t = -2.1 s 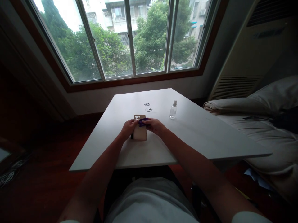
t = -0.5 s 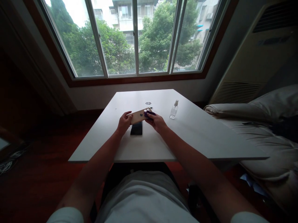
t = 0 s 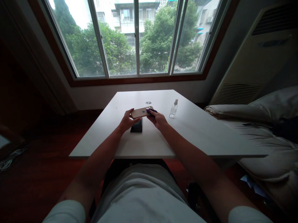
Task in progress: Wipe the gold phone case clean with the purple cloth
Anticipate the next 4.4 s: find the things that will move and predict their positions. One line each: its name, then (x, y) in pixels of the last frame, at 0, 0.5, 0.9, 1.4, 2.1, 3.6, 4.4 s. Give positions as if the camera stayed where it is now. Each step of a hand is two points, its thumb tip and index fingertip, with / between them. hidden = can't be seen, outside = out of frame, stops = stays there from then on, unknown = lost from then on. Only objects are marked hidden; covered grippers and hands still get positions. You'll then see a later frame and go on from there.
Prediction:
purple cloth: (151, 112) (151, 113) (151, 112) (155, 109) (150, 112) (139, 117) (161, 107)
left hand: (140, 119)/(134, 109) (140, 120)/(133, 109) (141, 120)/(133, 109) (143, 122)/(137, 111) (142, 121)/(136, 111) (141, 122)/(138, 123) (141, 118)/(140, 119)
right hand: (150, 111)/(151, 110) (149, 112)/(149, 110) (148, 112)/(148, 110) (154, 107)/(154, 107) (149, 110)/(148, 110) (141, 120)/(136, 116) (162, 106)/(163, 106)

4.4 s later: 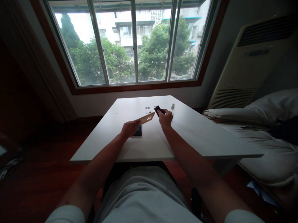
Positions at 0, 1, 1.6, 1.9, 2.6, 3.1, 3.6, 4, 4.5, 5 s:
purple cloth: (158, 110) (150, 116) (149, 114) (146, 115) (138, 118) (143, 119) (144, 122) (148, 118) stops
right hand: (159, 110)/(160, 110) (153, 114)/(150, 108) (151, 117)/(148, 109) (149, 118)/(144, 111) (142, 121)/(137, 116) (145, 119)/(141, 117) (143, 121)/(138, 118) (148, 117)/(145, 116) (152, 113)/(150, 112) (151, 115)/(149, 114)

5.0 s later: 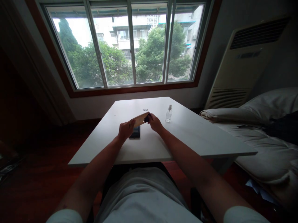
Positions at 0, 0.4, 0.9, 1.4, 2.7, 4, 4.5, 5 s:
gold phone case: (140, 119) (139, 118) (142, 120) (142, 120) (141, 119) (138, 123) (135, 121) (133, 122)
purple cloth: (147, 118) (147, 118) (151, 116) (151, 116) (149, 118) (144, 120) (141, 121) (144, 119)
left hand: (134, 121)/(134, 122) (134, 119)/(134, 123) (137, 121)/(136, 127) (137, 121)/(135, 126) (137, 121)/(136, 123) (145, 133)/(140, 116) (142, 130)/(137, 118) (142, 130)/(139, 118)
right hand: (148, 116)/(146, 116) (149, 116)/(147, 115) (152, 113)/(150, 111) (151, 115)/(150, 111) (150, 117)/(148, 116) (144, 118)/(141, 117) (141, 120)/(139, 120) (143, 118)/(142, 117)

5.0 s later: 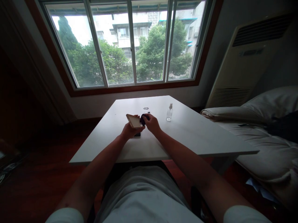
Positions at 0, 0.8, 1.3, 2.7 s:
left hand: (143, 129)/(139, 117) (143, 129)/(139, 116) (143, 128)/(139, 116) (144, 130)/(141, 126)

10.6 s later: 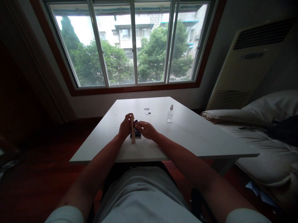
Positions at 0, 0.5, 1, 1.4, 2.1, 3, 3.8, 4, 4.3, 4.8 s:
gold phone case: (133, 128) (134, 128) (134, 123) (138, 122) (139, 122) (139, 123) stops
purple cloth: (136, 126) (135, 120) (139, 120) (148, 117) (151, 115) stops
left hand: (133, 121)/(132, 115) (133, 123)/(131, 116) (130, 122)/(130, 119) (133, 121)/(132, 119) (134, 120)/(133, 119) (132, 119)/(133, 119) (133, 122)/(135, 121) (134, 123)/(137, 120) (133, 121)/(136, 120) (135, 119)/(137, 124)
right hand: (136, 127)/(134, 127) (134, 131)/(133, 123) (139, 127)/(137, 120) (145, 119)/(145, 115) (146, 119)/(148, 113) stops

